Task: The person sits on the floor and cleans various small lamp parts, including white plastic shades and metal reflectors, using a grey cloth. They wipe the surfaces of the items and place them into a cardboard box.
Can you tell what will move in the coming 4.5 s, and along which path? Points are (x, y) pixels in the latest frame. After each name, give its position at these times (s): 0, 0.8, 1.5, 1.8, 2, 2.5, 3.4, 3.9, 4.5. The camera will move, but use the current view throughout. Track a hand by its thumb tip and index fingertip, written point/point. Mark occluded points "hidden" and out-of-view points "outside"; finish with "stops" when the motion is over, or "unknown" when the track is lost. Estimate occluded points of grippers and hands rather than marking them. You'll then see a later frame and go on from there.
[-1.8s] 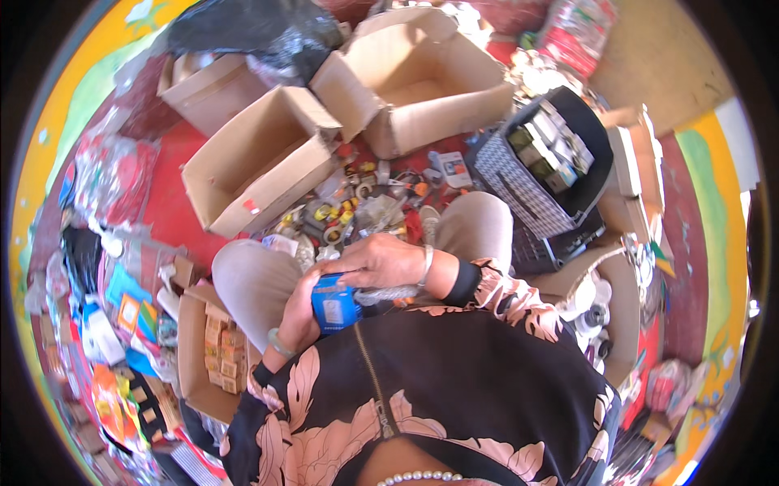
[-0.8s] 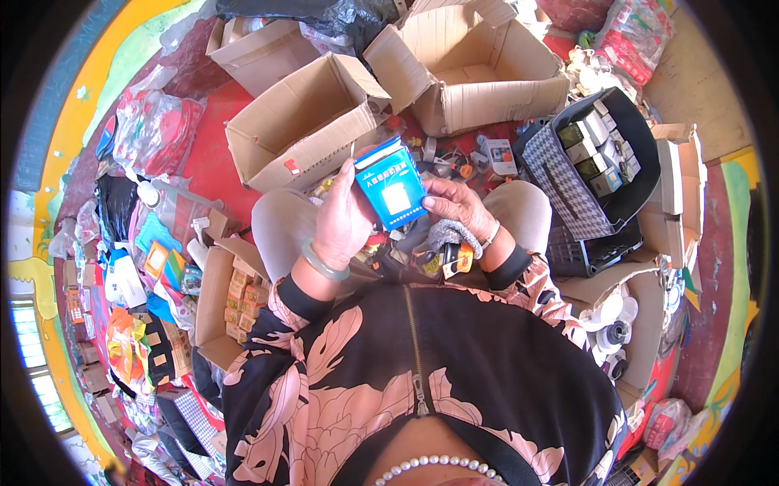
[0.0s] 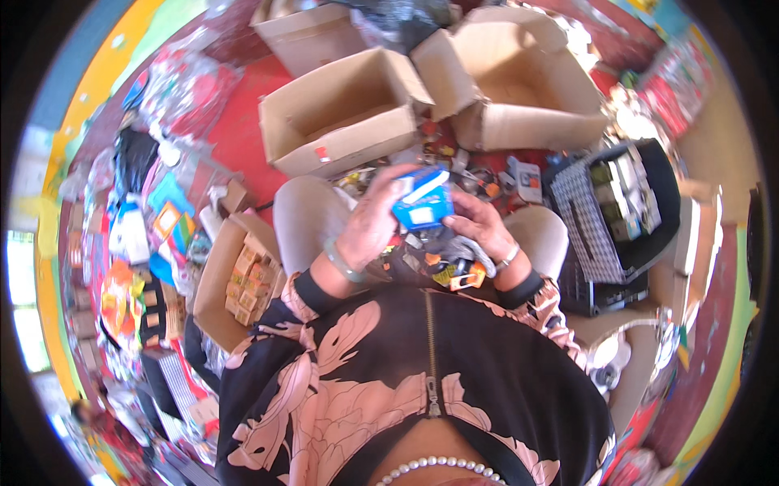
small blue product box: (422, 199) (216, 216) hidden hidden hidden hidden hidden hidden hidden
grey cloth: (460, 252) (462, 232) (472, 247) (482, 204) (473, 182) (458, 180) (430, 185) (500, 169) (517, 168)
black downlight with orange clips: (463, 275) (470, 245) (491, 249) (513, 217) (501, 188) (445, 152) (414, 186) (347, 100) hidden
open cardboard box with black lettering: (343, 112) (343, 112) (343, 112) (343, 112) (343, 112) (343, 112) (343, 112) (343, 112) (315, 112)
left hand: (396, 180)/(416, 169) (208, 230)/(208, 219) (179, 246)/(183, 243) (216, 137)/(221, 132) (409, 151)/(416, 147) (434, 169)/(420, 155) (429, 198)/(424, 165) (341, 86)/(343, 88) (336, 120)/(327, 111)
right hand: (447, 220)/(437, 197) (463, 181)/(452, 187) (512, 186)/(498, 192) (525, 147)/(500, 152) (518, 135)/(497, 138) (478, 152)/(470, 142) (428, 168)/(421, 150) (531, 137)/(517, 131) (550, 138)/(530, 130)

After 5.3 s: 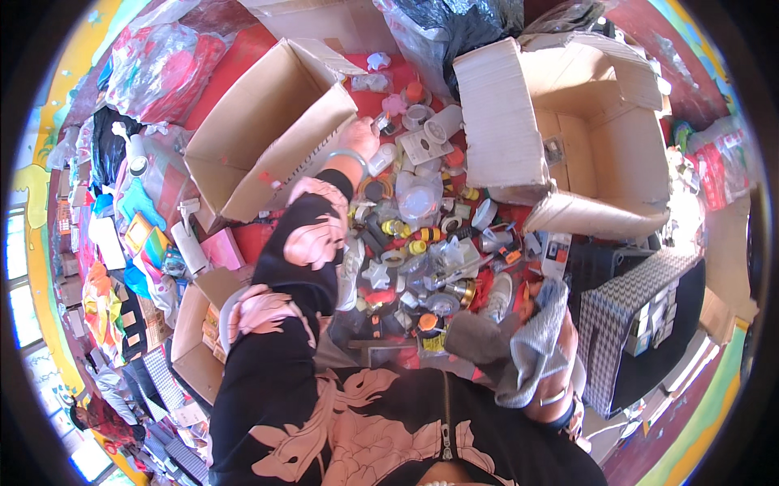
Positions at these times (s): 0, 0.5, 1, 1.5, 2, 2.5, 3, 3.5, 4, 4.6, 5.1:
grey cloth: (521, 350) (539, 329) (537, 320) (569, 337) (447, 270) (421, 227) (509, 218) (467, 258) (498, 268) (544, 253) (528, 304)
white downlight with black heat sink: (385, 124) (383, 131) (416, 129) (475, 240) (439, 247) (458, 253) (476, 260) hidden hidden (462, 227) (474, 300)
left hand: (376, 124)/(370, 128) (373, 127)/(377, 128) (394, 139)/(398, 121) (409, 199)/(476, 189) (444, 241)/(465, 225) (409, 208)/(441, 191) (459, 265)/(467, 245) (459, 235)/(450, 203) (493, 283)/(500, 254) (408, 244)/(431, 197) (455, 315)/(478, 283)
right hand: (562, 299)/(540, 290) (569, 291)/(553, 287) (583, 295)/(567, 280) (580, 348)/(597, 293) (464, 278)/(464, 248) (458, 264)/(455, 214) (509, 232)/(480, 218) (494, 240)/(477, 208) (530, 230)/(515, 224) (580, 230)/(571, 204) (521, 299)/(516, 281)

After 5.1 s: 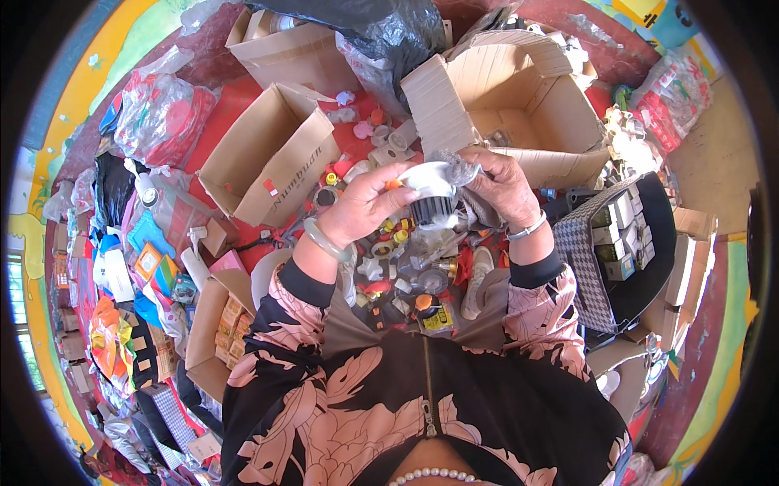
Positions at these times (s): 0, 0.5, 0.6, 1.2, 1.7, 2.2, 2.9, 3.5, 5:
grey cloth: (465, 182) (461, 191) (458, 191) (452, 189) (441, 203) (446, 205) (452, 205) (458, 196) (459, 194)
white downlight with black heat sink: (430, 191) (423, 199) (423, 200) (412, 195) (411, 218) (420, 162) (411, 180) (418, 188) (402, 171)
left hand: (417, 196)/(426, 175) (409, 198)/(411, 192) (412, 197)/(413, 188) (392, 194)/(400, 187) (398, 214)/(407, 200) (406, 188)/(416, 169) (412, 208)/(410, 162) (396, 209)/(401, 176) (397, 188)/(404, 147)
right hand: (458, 179)/(451, 169) (455, 187)/(453, 183) (455, 189)/(451, 179) (446, 192)/(445, 182) (437, 209)/(430, 192) (457, 158)/(445, 150) (449, 173)/(443, 162) (454, 178)/(449, 163) (470, 184)/(466, 170)

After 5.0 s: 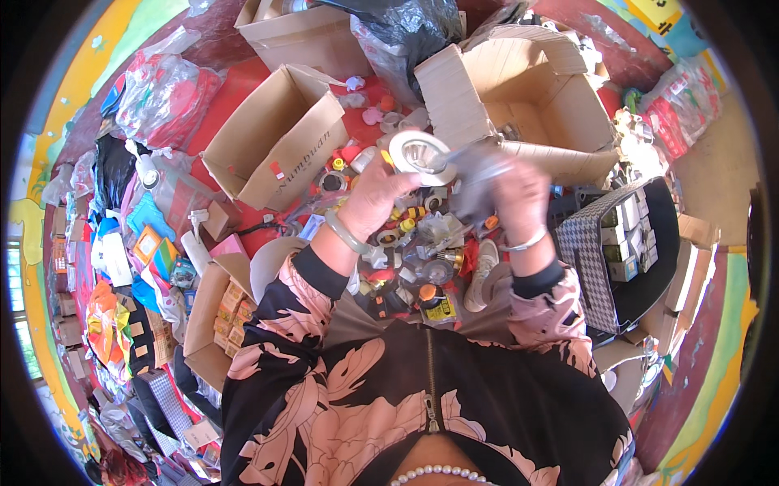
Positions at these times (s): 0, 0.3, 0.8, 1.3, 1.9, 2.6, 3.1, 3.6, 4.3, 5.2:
grey cloth: (477, 185) (541, 201) (406, 159) (501, 174) (516, 181) (528, 192) (497, 186) (431, 196) (450, 204) (381, 163)
white downlight with black heat sink: (421, 158) (410, 156) (398, 166) (242, 128) hidden hidden hidden hidden hidden hidden
round white lamp in a plastic bag: hidden hidden hidden (396, 181) (396, 181) (403, 185) (408, 116) (414, 127) (442, 112) (405, 118)
left hand: (417, 176)/(421, 134) (421, 209)/(400, 120) (425, 200)/(413, 141) (253, 110)/(238, 122) (274, 137)/(268, 143) (395, 189)/(394, 182) (375, 121)/(384, 120) (382, 137)/(392, 134) (381, 120)/(405, 99) (391, 132)/(422, 120)
right hand: (489, 175)/(485, 161) (563, 150)/(556, 133) (442, 182)/(425, 163) (533, 149)/(519, 135) (546, 153)/(530, 147) (557, 166)/(544, 159) (518, 149)/(505, 138) (424, 160)/(443, 122) (469, 155)/(451, 118) (408, 172)/(411, 132)

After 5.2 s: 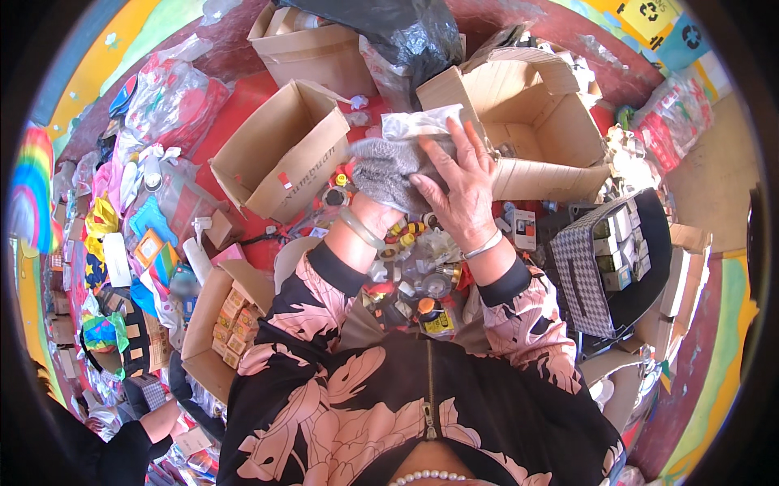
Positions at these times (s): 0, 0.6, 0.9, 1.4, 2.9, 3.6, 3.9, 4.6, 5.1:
grey cloth: (392, 173) (470, 164) (548, 155) (417, 205) (504, 154) (430, 198) (479, 212) (404, 160) (400, 196)
round white lamp in a plastic bag: (420, 129) (440, 180) (436, 183) hidden (418, 189) (432, 227) (425, 204) (414, 145) (375, 134)
left hand: (402, 145)/(430, 135) (432, 210)/(448, 174) (415, 192)/(429, 163) (417, 166)/(439, 164) (403, 185)/(413, 159) (435, 216)/(445, 196) (404, 200)/(415, 175) (379, 134)/(412, 128) (340, 116)/(372, 112)
right hand: (416, 181)/(420, 144) (487, 145)/(475, 139) (569, 139)/(534, 108) (440, 181)/(441, 156) (557, 140)/(530, 124) (433, 179)/(446, 183) (508, 148)/(507, 168) (405, 172)/(414, 135) (422, 201)/(407, 170)

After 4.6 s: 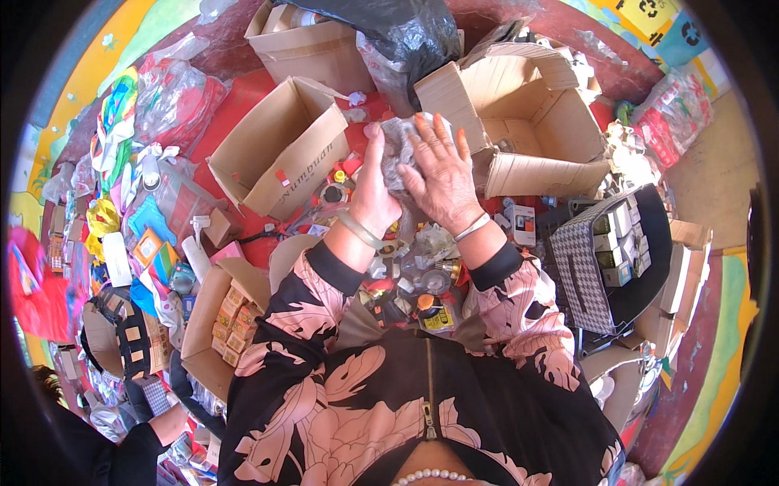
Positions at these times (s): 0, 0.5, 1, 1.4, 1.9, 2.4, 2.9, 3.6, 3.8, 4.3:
grey cloth: (402, 156) (398, 191) (424, 145) (450, 179) (450, 137) (448, 219) (447, 217) (461, 186) (460, 183) (450, 182)
round white lamp in a plastic bag: (411, 140) (375, 129) (394, 136) (409, 142) (420, 125) (468, 149) (450, 151) (429, 138) (432, 150) (420, 154)
left hand: (376, 130)/(410, 123) (337, 112)/(369, 108) (421, 150)/(426, 128) (399, 147)/(398, 120) (421, 150)/(425, 132) (451, 180)/(449, 129) (459, 186)/(442, 133) (444, 169)/(420, 125) (428, 152)/(425, 130) (400, 138)/(417, 134)
right hand: (403, 168)/(412, 131) (421, 196)/(405, 165) (435, 138)/(445, 121) (465, 137)/(448, 136) (442, 141)/(458, 122) (477, 140)/(456, 131) (471, 145)/(451, 140) (475, 146)/(474, 134) (474, 150)/(472, 137) (453, 161)/(445, 151)

